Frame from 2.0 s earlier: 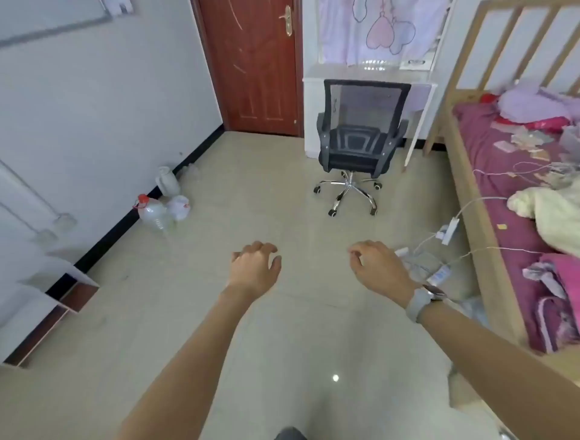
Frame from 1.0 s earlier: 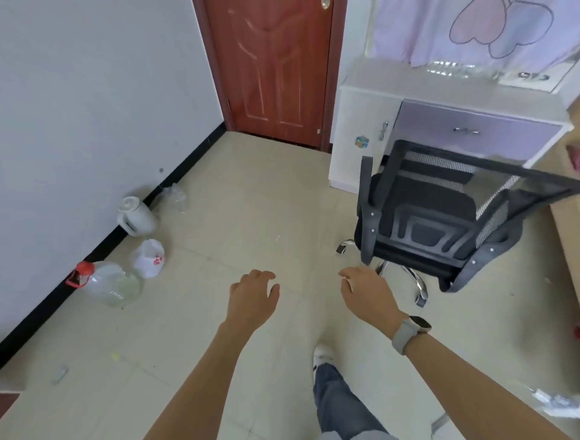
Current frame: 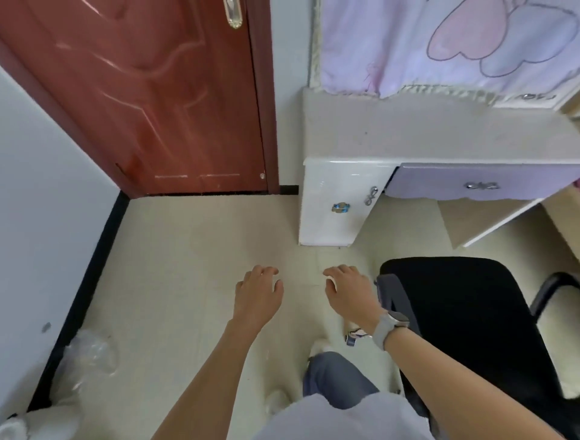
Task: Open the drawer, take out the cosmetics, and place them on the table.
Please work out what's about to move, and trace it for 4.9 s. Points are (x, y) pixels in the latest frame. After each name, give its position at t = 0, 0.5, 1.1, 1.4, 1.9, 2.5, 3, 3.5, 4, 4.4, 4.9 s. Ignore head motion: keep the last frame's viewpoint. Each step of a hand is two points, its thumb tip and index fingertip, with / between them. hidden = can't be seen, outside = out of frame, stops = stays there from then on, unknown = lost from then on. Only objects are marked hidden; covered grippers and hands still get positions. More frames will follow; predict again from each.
lavender-front desk drawer: (480, 182) (480, 182) (480, 182) (480, 182) (491, 187) (496, 179) (489, 186) (489, 191) stops
brown lip gloss with silver cap: hidden hidden hidden hidden hidden (508, 133) (508, 133) (508, 133) (508, 133) (488, 142) (470, 129)
small square pink case: hidden hidden hidden hidden hidden (496, 152) (496, 152) (496, 152) (496, 152) (476, 168) (462, 173)
left hand: (278, 278)/(276, 268) (371, 169)/(371, 167) (438, 168)/(449, 161) (441, 172)/(451, 169) (441, 175)/(455, 169) (448, 199)/(450, 195) (449, 205)/(452, 201) (458, 211)/(451, 209) (432, 203)/(439, 196) (429, 192)/(428, 192) (421, 177)/(424, 175)
right hand: (328, 277)/(322, 268) (411, 193)/(406, 195) (470, 188)/(471, 183) (474, 200)/(471, 191) (468, 204)/(473, 199) (497, 205)/(498, 191) (488, 212)/(478, 211) (483, 220)/(476, 216) (477, 210)/(473, 207) (448, 202)/(453, 201) (441, 203)/(448, 200)

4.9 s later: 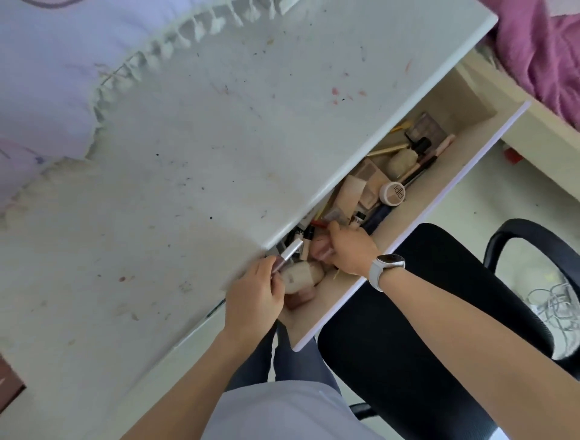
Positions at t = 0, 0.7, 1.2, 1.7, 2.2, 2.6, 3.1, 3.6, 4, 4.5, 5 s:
brown lip gloss with silver cap: (286, 255) (73, 165) (109, 163) (121, 164) (138, 169) stops
rounded pink compact: (321, 247) (172, 148) (147, 141) stops
small square pink case: (329, 249) (156, 138) (151, 127) (182, 125) (192, 127) stops
white oval bottle with pink cap: (300, 276) (300, 276) (300, 276) (300, 276) (300, 276) (309, 272) (310, 275) (307, 287) (312, 279) (236, 234) (97, 233)
pink lip tint tube: (300, 298) (300, 298) (300, 298) (300, 298) hidden hidden hidden (310, 302) (313, 288) (228, 229) (65, 217)
thin black and yellow makeup brush pair: (340, 253) (340, 253) (340, 253) (340, 253) (340, 253) (340, 253) (340, 270) (341, 274) (335, 253) (280, 184) (144, 192)
left hand: (275, 277)/(277, 261) (133, 177)/(136, 174) (138, 165)/(128, 155) (156, 185)/(130, 163) (297, 286)/(301, 270) (306, 297)/(313, 284) (302, 295)/(308, 281) (306, 301)/(316, 277) (320, 294)/(308, 276) (236, 229)/(224, 215) (60, 211)/(54, 223)
right hand: (326, 250)/(331, 228) (173, 139)/(192, 133) (180, 125)/(182, 116) (206, 124)/(210, 103) (339, 241)/(332, 238) (345, 255)/(337, 258) (341, 261)/(333, 261) (342, 267)/(335, 268) (337, 250)/(332, 251) (280, 187)/(260, 177) (127, 186)/(116, 173)

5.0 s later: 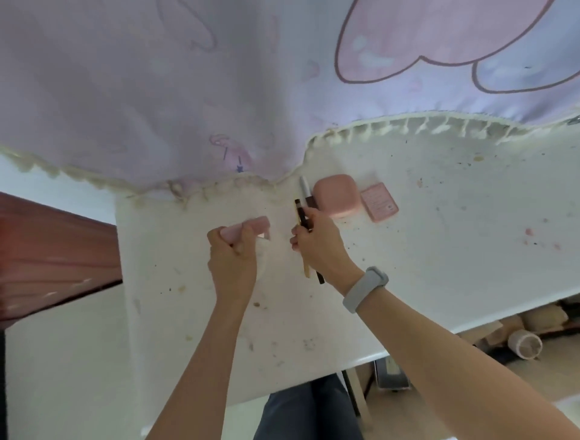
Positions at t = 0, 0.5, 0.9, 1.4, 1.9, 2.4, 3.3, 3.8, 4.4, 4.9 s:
white oval bottle with pink cap: (259, 254) (260, 241) (259, 239) stops
pink lip tint tube: (245, 230) (222, 232) (232, 234) stops
thin black and yellow makeup brush pair: (306, 234) (280, 228) (276, 217) (280, 236) stops
dark rectangular case with clear lid: (391, 374) (391, 374) (391, 374) (391, 374) (391, 374) (399, 360) (462, 344) (422, 193) (427, 199) (427, 199)
beige cosmetic tube: (483, 328) (483, 328) (483, 328) (483, 328) (483, 328) (475, 333) (551, 323) (460, 197) stops
small white tube with black ends: (438, 365) (438, 365) (438, 365) (438, 365) (438, 365) (438, 365) (438, 365) (438, 365) (422, 360) (412, 356)
small white tube with black ends: (492, 365) (492, 365) (492, 365) (492, 365) (492, 365) (492, 365) (492, 365) (492, 365) (492, 365) (451, 347)
small clear square case: (463, 346) (463, 346) (463, 346) (463, 346) (463, 346) (463, 346) hidden hidden hidden (442, 349)
left hand: (246, 224)/(232, 229) (227, 227)/(218, 239) (242, 241)/(226, 237) (328, 296)/(323, 274) (420, 385)/(428, 377) (398, 378)/(383, 328) (446, 333)/(449, 315) (414, 201)/(406, 199) (475, 346)/(481, 329) (421, 365)/(405, 362)
right hand: (302, 226)/(294, 208) (286, 242)/(278, 220) (277, 255)/(273, 226) (427, 316)/(409, 295) (492, 346)/(491, 332) (468, 339)/(492, 323) outside (479, 210)/(475, 204) (518, 328)/(506, 316) (437, 348)/(460, 340)

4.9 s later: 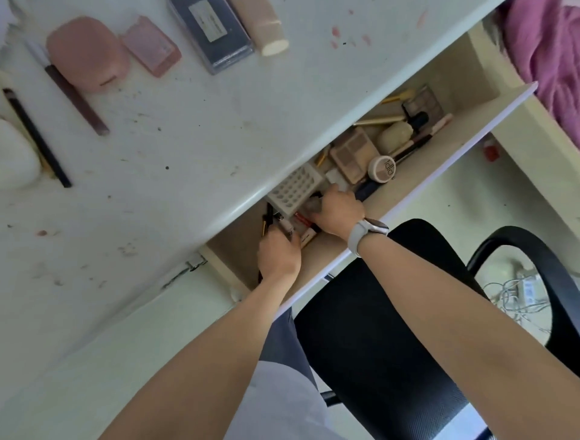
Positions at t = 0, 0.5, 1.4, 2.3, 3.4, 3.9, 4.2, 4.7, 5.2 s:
small white tube with black ends: (284, 224) (288, 220) (264, 232) (112, 166) (84, 132) (89, 134) stops
small white tube with black ends: (315, 199) (309, 205) (297, 215) (183, 161) (149, 113) (159, 98) stops
small clear square case: (311, 206) (307, 213) (296, 222) (150, 147) (131, 135) stops
left hand: (296, 229)/(285, 233) (298, 230)/(286, 233) (268, 242)/(259, 243) (114, 172)/(106, 174) (142, 152)/(121, 147) (171, 205)/(147, 178) (265, 266)/(270, 251) (284, 238)/(264, 233) (266, 242)/(260, 237)
right hand: (310, 208)/(331, 192) (304, 218)/(319, 203) (294, 227)/(305, 208) (154, 142)/(169, 125) (160, 136)/(155, 110) (236, 167)/(219, 154) (308, 242)/(287, 238) (307, 240)/(297, 223) (314, 228)/(312, 217)

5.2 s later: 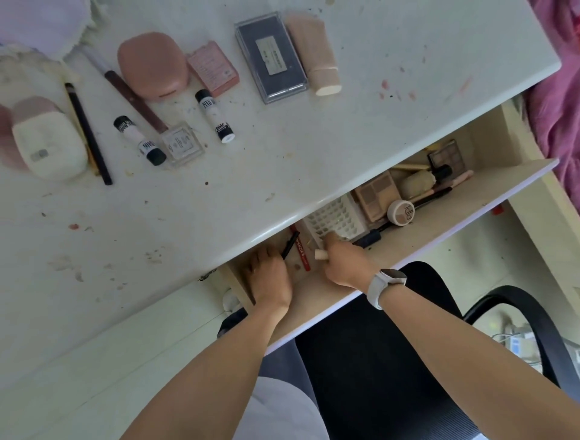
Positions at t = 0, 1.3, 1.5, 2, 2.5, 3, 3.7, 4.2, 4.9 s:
black pencil and gold-banded brush pair: (288, 246) (294, 257) (263, 272) (43, 232) (67, 217) (90, 206) (111, 216) stops
red cosmetic pencil: (301, 249) (313, 235) (304, 245) (137, 176) (120, 179) stops
beige concealer with black cap: (322, 255) (333, 254) (339, 259) (166, 205) (165, 175) (145, 183) stops
clear false eyelash tray: (333, 220) (333, 220) (333, 220) (333, 220) (333, 220) (333, 220) (333, 220) (331, 222) (309, 227)
slim navy cosmetic box: (367, 239) (367, 239) (367, 239) (367, 239) (367, 239) (367, 239) (367, 239) (367, 239) (354, 246)
left hand: (277, 263)/(272, 257) (289, 270)/(292, 274) (268, 279)/(275, 284) (85, 228)/(94, 235) (83, 225)/(67, 202) (138, 243)/(111, 206) (302, 282)/(313, 260) (305, 263)/(327, 236) (317, 244)/(333, 216)
right hand: (328, 258)/(327, 246) (330, 263)/(341, 267) (330, 272)/(335, 278) (170, 208)/(175, 218) (154, 190)/(174, 175) (176, 213)/(156, 188) (384, 253)/(377, 239) (390, 219)/(393, 205) (354, 244)/(362, 237)

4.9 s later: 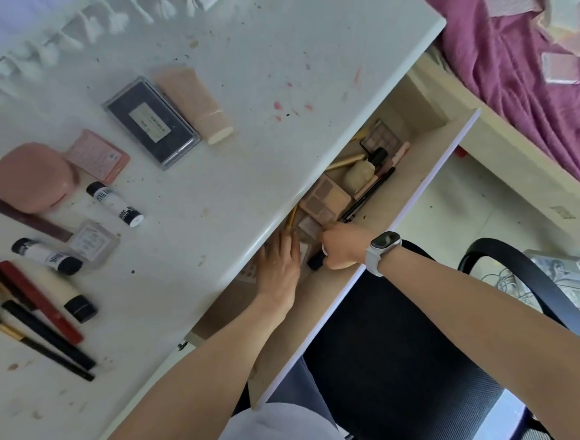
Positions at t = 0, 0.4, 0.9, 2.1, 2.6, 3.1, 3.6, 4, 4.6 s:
clear false eyelash tray: (267, 259) (267, 260) (305, 273) (168, 226) (161, 226) (158, 234) stops
slim navy cosmetic box: (318, 259) (332, 247) (340, 210) (204, 172) (204, 179) stops
small round jar with lettered lid: hidden hidden (363, 213) (230, 174) (249, 161) (240, 174) stops
yellow-handled makeup brush: (292, 218) (292, 218) (292, 218) (292, 218) (292, 218) (292, 218) (292, 218) (305, 212) (360, 223)
foundation bottle with black cap: (361, 173) (361, 173) (361, 173) (361, 173) (361, 173) (361, 173) (356, 177) (351, 175) (379, 164)
left hand: (281, 271)/(288, 238) (300, 288)/(300, 282) (282, 246)/(280, 236) (206, 264)/(201, 229) (195, 261)/(195, 225) (222, 264)/(219, 228) (295, 251)/(286, 219) (285, 240)/(280, 231) (319, 249)/(324, 240)
right hand: (317, 258)/(324, 246) (334, 239)/(346, 233) (334, 208)/(333, 200) (209, 174)/(223, 159) (226, 173)/(239, 132) (285, 175)/(277, 152) (370, 180)/(362, 158) (354, 175)/(342, 166) (368, 159)/(378, 136)

